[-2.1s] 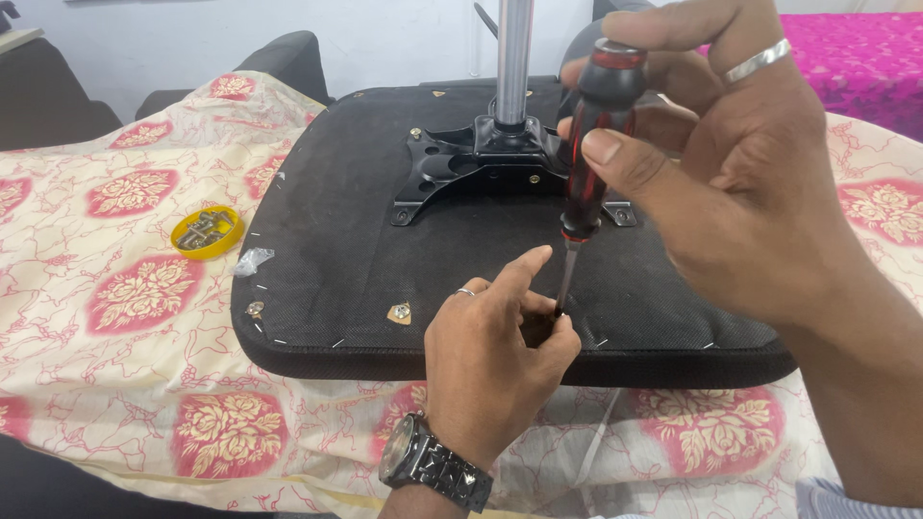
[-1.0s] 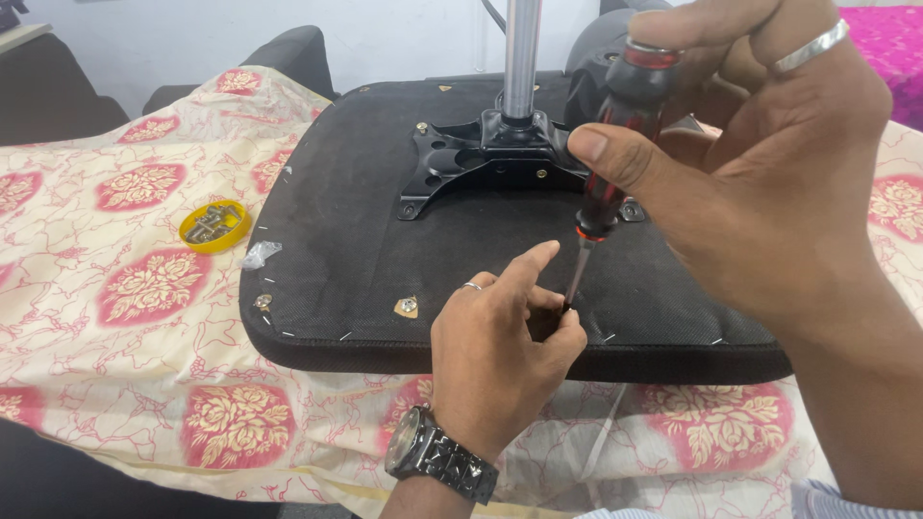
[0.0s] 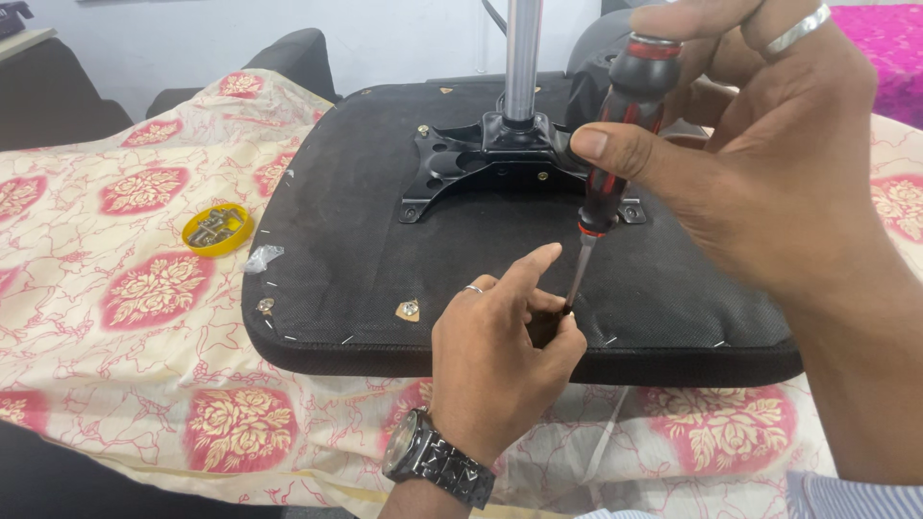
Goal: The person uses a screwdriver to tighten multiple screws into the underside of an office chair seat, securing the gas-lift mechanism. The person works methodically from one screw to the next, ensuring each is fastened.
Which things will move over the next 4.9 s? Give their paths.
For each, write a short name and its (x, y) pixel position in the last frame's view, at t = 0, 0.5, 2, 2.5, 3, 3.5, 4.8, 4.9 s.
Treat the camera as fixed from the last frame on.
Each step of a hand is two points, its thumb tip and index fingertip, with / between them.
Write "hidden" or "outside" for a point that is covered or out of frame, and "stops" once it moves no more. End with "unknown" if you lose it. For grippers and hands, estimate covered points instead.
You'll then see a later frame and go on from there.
left hand: (564, 322)/(554, 248) (570, 316)/(559, 243) (552, 317)/(550, 228) (554, 317)/(539, 218) (550, 315)/(530, 214) stops
right hand: (585, 132)/(631, 64) (581, 119)/(640, 16) (593, 144)/(639, 25) (587, 140)/(660, 26) (585, 146)/(666, 18) (602, 136)/(640, 27) (588, 135)/(649, 26) (596, 126)/(649, 27)

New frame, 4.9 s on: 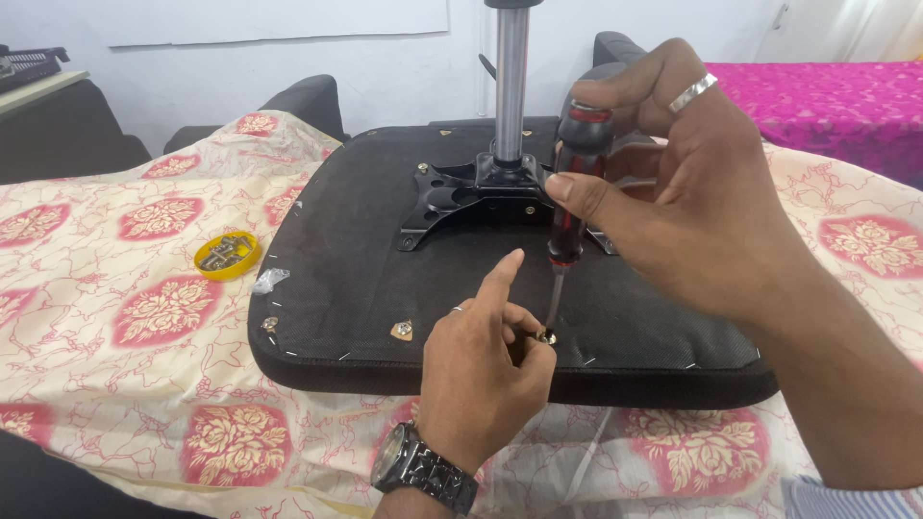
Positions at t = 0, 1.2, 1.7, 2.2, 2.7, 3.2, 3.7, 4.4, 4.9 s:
red and black screwdriver: (568, 225) (562, 228) (560, 229) (557, 231) (572, 197) (432, 195) (355, 225) (492, 266) (496, 261)
left hand: (531, 345)/(511, 254) (549, 339)/(541, 280) (550, 339)/(548, 303) (547, 340)/(548, 318) (542, 299)/(541, 301) (424, 244)/(455, 262) (396, 252)/(394, 296) (472, 318)/(483, 336) (294, 220)/(298, 225)
right hand: (559, 181)/(599, 105) (534, 174)/(578, 108) (537, 171)/(587, 113) (538, 187)/(569, 109) (578, 136)/(622, 64) (526, 158)/(541, 118) (487, 216)/(477, 209) (476, 247)/(460, 281) (503, 205)/(477, 248)

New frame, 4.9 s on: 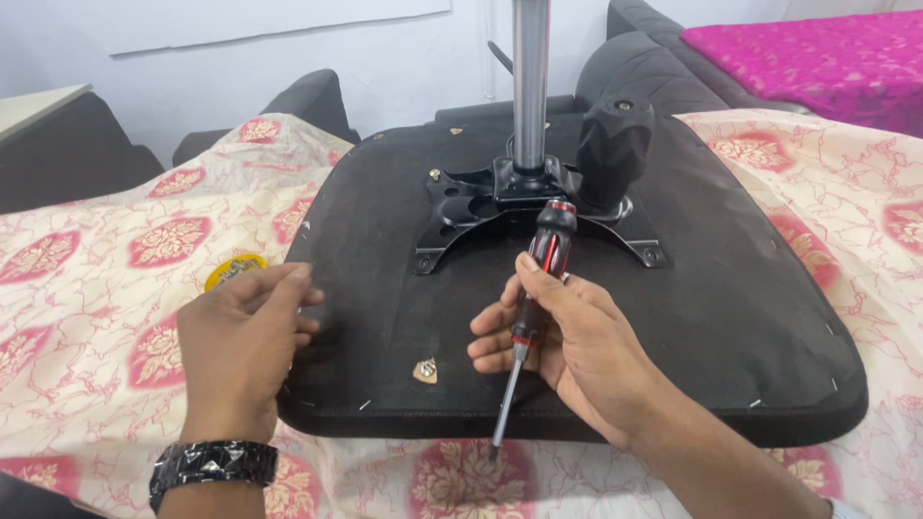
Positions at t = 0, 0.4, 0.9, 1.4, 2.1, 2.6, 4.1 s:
red and black screwdriver: (528, 320) (507, 306) (495, 298) (494, 297) (525, 251) stops
silver screw: hidden hidden hidden hidden hidden (250, 270) (222, 210)
left hand: (302, 273)/(307, 273) (221, 279)/(222, 268) (261, 269)/(253, 261) (252, 268)/(242, 264) (259, 278)/(248, 267) (276, 272)/(270, 261) (198, 213)/(206, 180)
right hand: (534, 255)/(506, 303) (504, 239)/(488, 291) (493, 238)/(477, 280) (489, 236)/(474, 283) (497, 207)/(489, 237) (496, 213)/(491, 237) (493, 217)/(493, 241)

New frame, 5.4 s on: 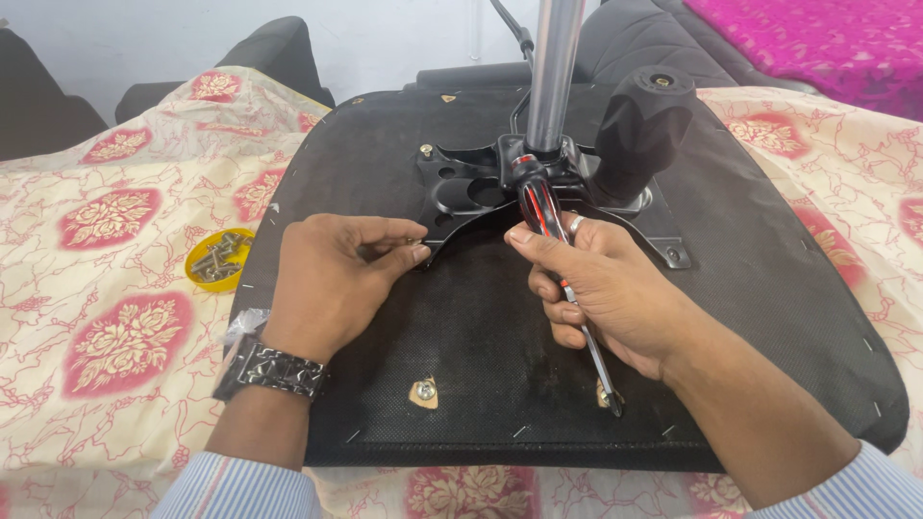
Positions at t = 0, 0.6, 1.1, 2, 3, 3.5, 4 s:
red and black screwdriver: (561, 274) (560, 272) (532, 229) (500, 231) (487, 242) (480, 152) (432, 106)
right hand: (516, 231)/(523, 252) (518, 231)/(522, 252) (496, 243)/(520, 243) (449, 245)/(490, 234) (445, 254)/(451, 226) (456, 168)/(479, 136) (407, 81)/outside

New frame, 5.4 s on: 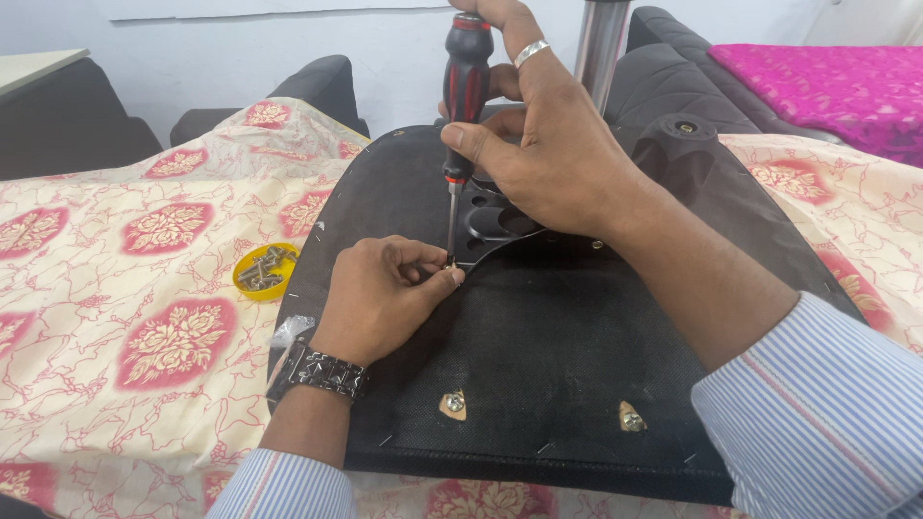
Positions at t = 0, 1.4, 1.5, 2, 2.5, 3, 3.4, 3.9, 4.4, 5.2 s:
red and black screwdriver: (460, 147) (456, 151) (455, 157) (454, 155) (445, 144) (443, 147) (441, 151) (442, 150) (452, 147) (456, 150)
left hand: (457, 273)/(441, 261) (448, 284)/(447, 261) (451, 284)/(452, 258) (453, 284)/(455, 256) (451, 272)/(454, 247) (448, 271)/(449, 248) (454, 274)/(449, 250) (448, 272)/(445, 250) (452, 273)/(441, 235) (438, 273)/(440, 244)
right hand: (445, 131)/outside (428, 105)/(452, 26) (421, 120)/(458, 42) (419, 117)/(454, 26) (410, 108)/(438, 12) (412, 111)/(439, 26) (404, 109)/(432, 24) (409, 110)/(441, 27) (422, 95)/(457, 15) (426, 110)/(466, 26)

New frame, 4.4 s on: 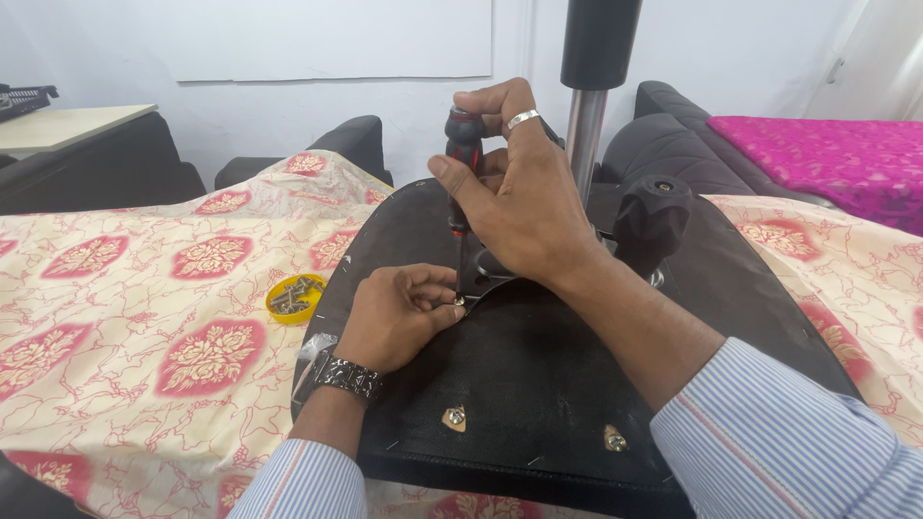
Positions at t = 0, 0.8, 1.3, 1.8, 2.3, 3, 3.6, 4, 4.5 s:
left hand: (458, 314)/(450, 279) (445, 314)/(448, 287) (437, 307)/(443, 281) (435, 310)/(440, 270) (454, 314)/(438, 256) (447, 316)/(443, 258) (449, 315)/(442, 259) (438, 314)/(440, 260) (439, 314)/(441, 259)
right hand: (437, 162)/(468, 102) (440, 174)/(476, 110) (435, 158)/(452, 89) (446, 165)/(454, 98) (451, 164)/(470, 96) (451, 154)/(462, 90) (438, 161)/(464, 111) (439, 175)/(466, 108) (445, 174)/(478, 110)

